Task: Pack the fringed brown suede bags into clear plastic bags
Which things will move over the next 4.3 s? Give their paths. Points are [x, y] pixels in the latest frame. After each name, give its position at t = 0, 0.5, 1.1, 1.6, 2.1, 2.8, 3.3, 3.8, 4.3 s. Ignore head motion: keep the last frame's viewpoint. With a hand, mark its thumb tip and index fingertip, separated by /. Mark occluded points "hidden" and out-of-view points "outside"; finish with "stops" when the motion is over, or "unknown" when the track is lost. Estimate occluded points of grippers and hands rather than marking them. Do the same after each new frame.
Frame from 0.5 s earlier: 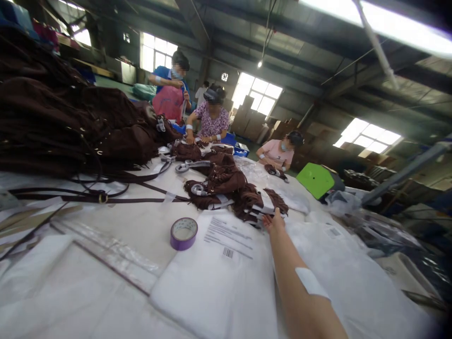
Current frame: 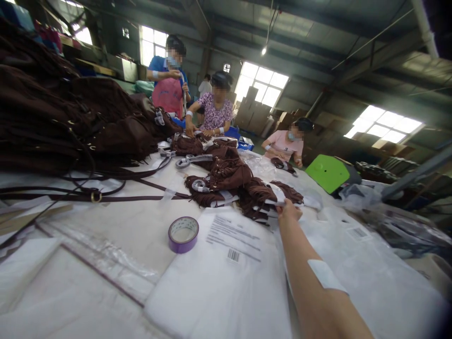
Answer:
fringed brown suede bag: [277, 198] [318, 236] hidden hidden hidden hidden hidden hidden hidden
right hand: [286, 198]/[294, 200] [410, 266]/[398, 247] outside unknown

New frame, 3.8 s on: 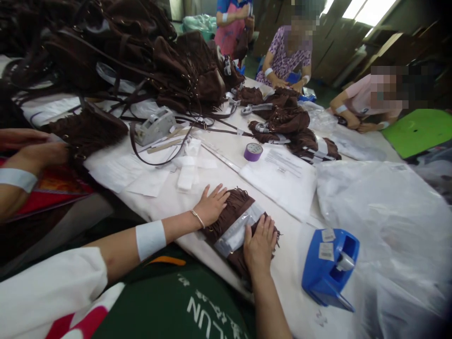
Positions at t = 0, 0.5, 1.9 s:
left hand: [225, 205]/[231, 197] [242, 201]/[243, 198] [239, 215]/[245, 202]

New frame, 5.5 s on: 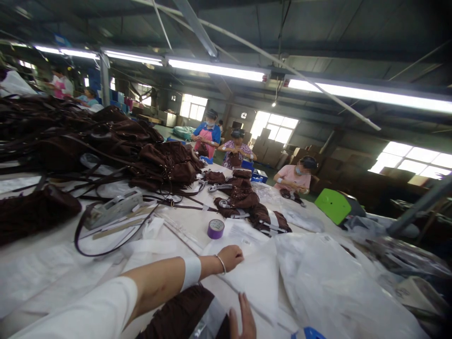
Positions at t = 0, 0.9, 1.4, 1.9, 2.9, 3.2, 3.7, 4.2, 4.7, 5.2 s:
fringed brown suede bag: [194, 318] [194, 318] [194, 318] [194, 318] outside outside outside outside outside outside
clear plastic bag with barcode: [251, 264] [242, 270] [243, 270] [233, 273] [223, 275] [223, 280] [221, 280] [220, 270] [228, 266] [228, 260]
left hand: [243, 260]/[242, 263] [243, 292]/[239, 288] [211, 258]/[214, 260] [211, 286]/[210, 285] [195, 269]/[195, 280] [189, 280]/[189, 282] [167, 303]/[178, 287] [192, 265]/[189, 253] [195, 262]/[195, 262] [198, 264]/[190, 261]

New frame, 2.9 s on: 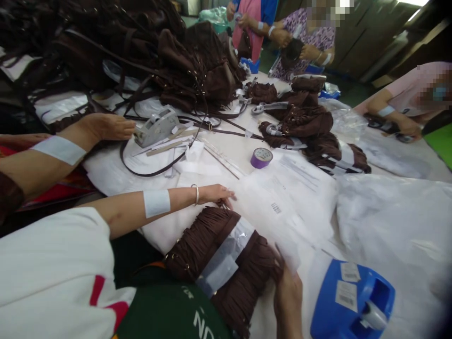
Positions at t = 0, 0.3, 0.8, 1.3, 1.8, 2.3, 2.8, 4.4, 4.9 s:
fringed brown suede bag: [222, 264] [219, 254] [218, 250] [218, 258] [218, 260] [218, 260] [218, 258] hidden [242, 254]
clear plastic bag with barcode: [275, 209] [275, 214] [268, 209] [271, 204] [281, 200] [282, 194] [270, 200] hidden [242, 254]
left hand: [238, 194]/[238, 201] [233, 201]/[232, 201] [214, 215]/[222, 204] [234, 189]/[231, 177] [237, 187]/[237, 187] [240, 188]/[232, 185] [241, 207]/[240, 209] unknown

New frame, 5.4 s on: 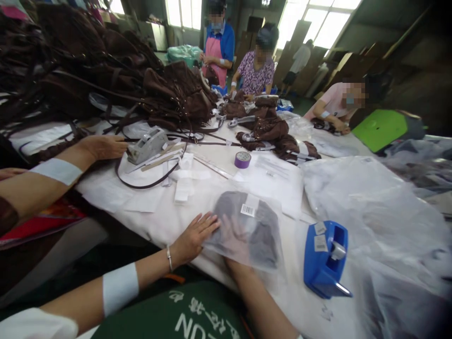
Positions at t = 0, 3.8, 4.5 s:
fringed brown suede bag: [245, 228] [235, 207] [232, 206]
clear plastic bag with barcode: [244, 231] [236, 222] [232, 221]
left hand: [198, 237]/[219, 224] [192, 247]/[213, 226] [171, 255]/[198, 248]

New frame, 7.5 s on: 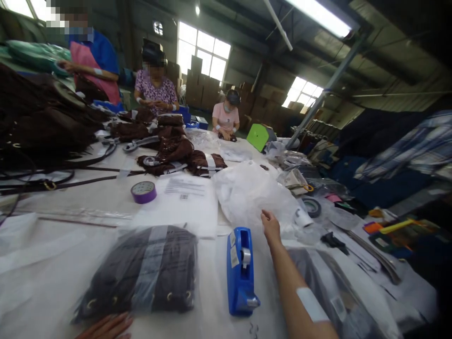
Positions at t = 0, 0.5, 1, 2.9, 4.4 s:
fringed brown suede bag: [145, 270] [145, 270] [145, 270] [145, 270] [154, 274]
clear plastic bag with barcode: [145, 278] [145, 278] [145, 278] [146, 299] [159, 282]
right hand: [261, 210]/[260, 210] [259, 214]/[259, 221] [266, 244]/[262, 241] [265, 213]/[267, 211] [120, 331]/[142, 291]

